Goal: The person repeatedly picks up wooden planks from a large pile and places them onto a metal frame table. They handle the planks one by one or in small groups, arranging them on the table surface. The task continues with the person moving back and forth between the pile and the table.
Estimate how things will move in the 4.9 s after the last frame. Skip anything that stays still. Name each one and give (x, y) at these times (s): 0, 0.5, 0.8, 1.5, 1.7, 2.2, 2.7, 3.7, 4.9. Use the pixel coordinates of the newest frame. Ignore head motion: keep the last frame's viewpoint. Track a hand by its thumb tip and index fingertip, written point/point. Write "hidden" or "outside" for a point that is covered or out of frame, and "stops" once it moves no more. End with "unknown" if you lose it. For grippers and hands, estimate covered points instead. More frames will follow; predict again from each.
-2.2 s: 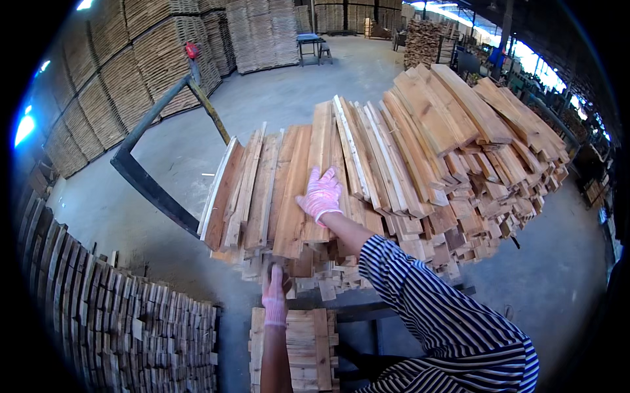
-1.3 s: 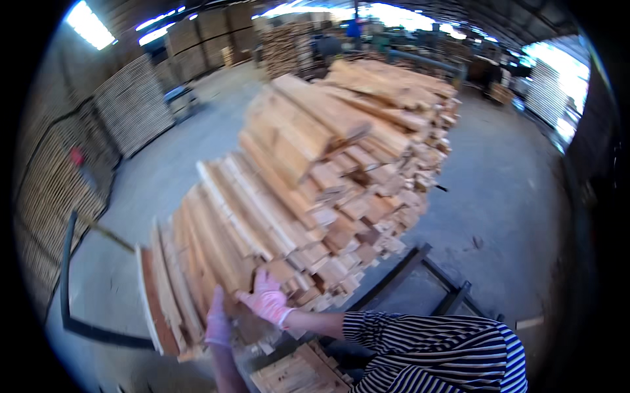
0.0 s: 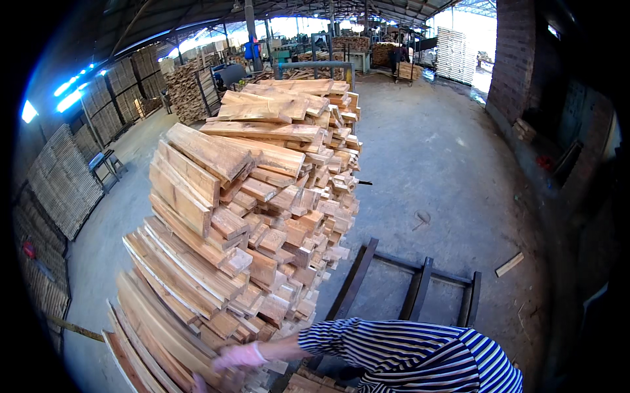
bunch of wide wooden planks: (167, 329) (178, 334) (184, 347) (217, 363) (217, 360) (229, 373) outside outside outside
left hand: (201, 378)/(202, 373) (204, 392)/(212, 389) (219, 387)/(218, 380) outside/(249, 391) outside outside outside outside outside
right hand: (229, 373)/(214, 368) (218, 384)/(224, 365) (226, 386)/(228, 356) (277, 383)/(261, 367) (277, 379)/(265, 368) outside/(284, 378) outside outside outside

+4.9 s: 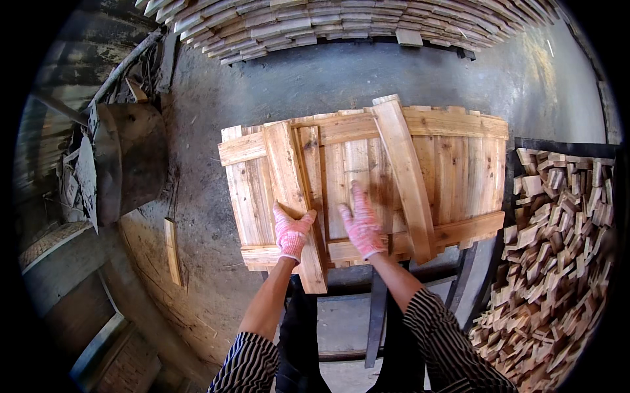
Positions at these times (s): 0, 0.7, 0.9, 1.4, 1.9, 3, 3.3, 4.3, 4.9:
bunch of wide wooden planks: (293, 204) (288, 203) (263, 198) (265, 196) (273, 193) (291, 190) (311, 205) stops
tan wooden plank: (406, 177) (406, 177) (406, 177) (406, 177) (406, 177) (380, 176) (390, 202) hidden hidden
left hand: (313, 213)/(272, 204) (265, 213)/(238, 191) (256, 208)/(229, 183) (257, 207)/(232, 180) (255, 190)/(243, 185) (240, 194)/(242, 191) (251, 189)/(234, 180) unknown
right hand: (342, 203)/(360, 181) (343, 204)/(354, 189) (301, 199)/(315, 182) (404, 183)/(428, 161) (313, 193)/(334, 167) (371, 194)/(396, 176) (362, 210)/(381, 192) unknown

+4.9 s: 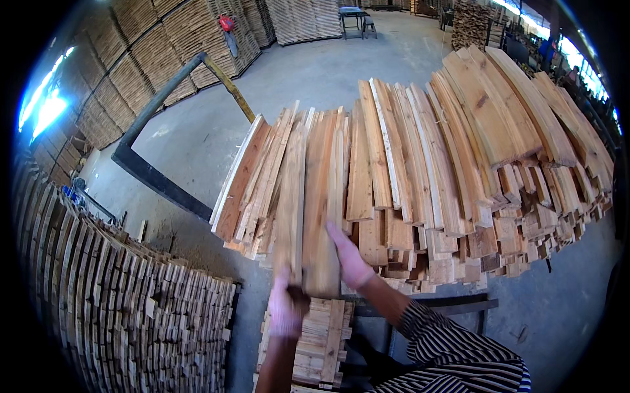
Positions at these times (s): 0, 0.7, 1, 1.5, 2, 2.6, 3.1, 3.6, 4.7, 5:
bunch of pale and orange planks: (310, 211) (311, 255) (313, 290) (264, 338) (265, 355) outside outside outside (288, 390) outside
light wooden plank: hidden hidden hidden hidden hidden (297, 345) (302, 348) (293, 367) (302, 360) (302, 360)
left hand: (284, 268)/(292, 266) (307, 272)/(300, 259) (317, 325)/(309, 301) (281, 347)/(277, 334) (290, 366)/(284, 360) outside outside outside/(286, 392) (293, 389)/outside outside
right hand: (331, 223)/(315, 231) (306, 305)/(313, 276) (313, 335)/(318, 300) (290, 350)/(278, 326) (292, 362)/(278, 342) (304, 355)/(295, 340) (301, 364)/(294, 350) (294, 378)/(288, 366) (313, 363)/(303, 351) (331, 375)/(324, 360)

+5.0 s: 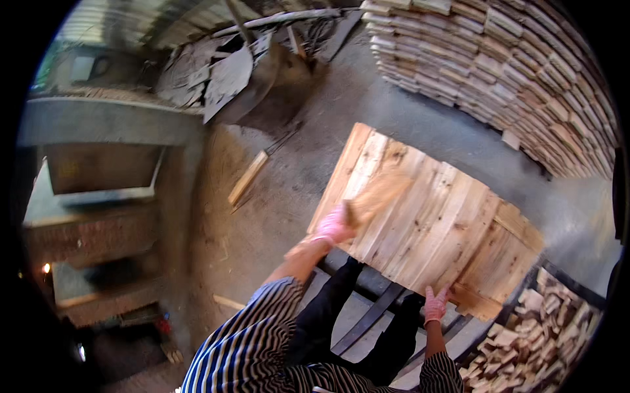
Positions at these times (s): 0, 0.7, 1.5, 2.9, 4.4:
small bunch of tan planks: hidden hidden hidden (468, 229) (484, 269)
left hand: (358, 231)/(350, 208) (377, 217)/(377, 200) (501, 320)/(498, 305) (497, 231)/(492, 229) (585, 301)/(598, 278)
right hand: (430, 289)/(450, 283) (463, 332)/(476, 331) unknown

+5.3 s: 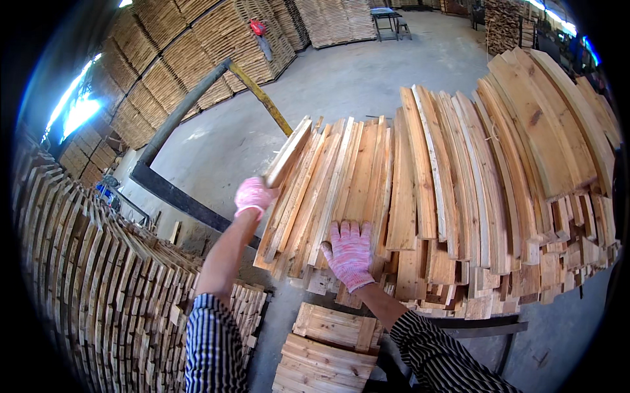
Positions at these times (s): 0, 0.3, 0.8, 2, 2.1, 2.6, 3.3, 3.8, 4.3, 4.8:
bunch of white-edged brown planks: (285, 157) (291, 175) (255, 236) (283, 379) (299, 376) (315, 380) (323, 366) (335, 331) stops
left hand: (283, 196)/(266, 188) (289, 204)/(263, 187) (265, 267)/(234, 249) (281, 384)/(290, 378) (283, 379)/(293, 374) (293, 370)/(304, 367) (297, 355)/(312, 351) (339, 363)/(312, 352) (307, 349)/(293, 345) (293, 249)/(266, 226)
right hand: (324, 245)/(337, 224) (324, 246)/(336, 226) (319, 254)/(329, 232) (300, 392)/(296, 368) (306, 382)/(305, 364) (323, 354)/(323, 339) (330, 337)/(329, 326) (336, 322)/(332, 312) (335, 344)/(333, 332) (378, 377)/(381, 365)

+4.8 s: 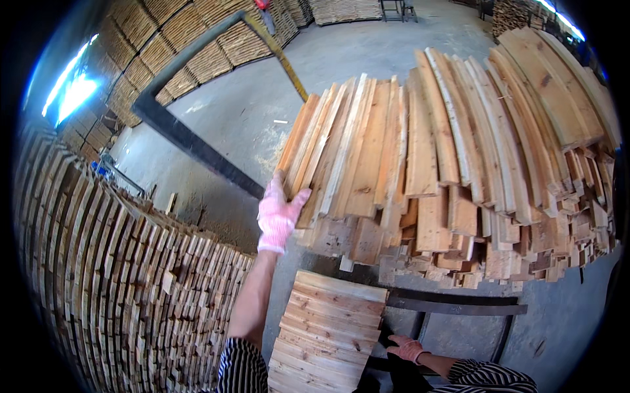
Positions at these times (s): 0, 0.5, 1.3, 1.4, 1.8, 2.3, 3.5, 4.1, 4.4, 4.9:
bunch of narrow pale planks: (313, 142) (316, 143) (266, 346) (255, 368) outside (296, 379) outside outside outside outside
narrow wooden plank: hidden hidden hidden hidden hidden (328, 356) (298, 315) stops
left hand: (306, 198)/(277, 174) (306, 191)/(284, 173) (287, 379)/(269, 355) (273, 376)/(265, 356) (297, 391)/(305, 384) outside/(290, 386) (295, 387)/(286, 384) outside/(328, 392) outside/(333, 391) (306, 363)/(286, 353)
right hand: (386, 350)/(388, 338) (382, 340)/(384, 325) (277, 370)/(276, 342) (281, 389)/(278, 356) outside/(304, 379) (332, 371)/(331, 347) (316, 351)/(297, 341) (347, 382)/(342, 381) (347, 382)/(342, 380) (349, 314)/(341, 296)

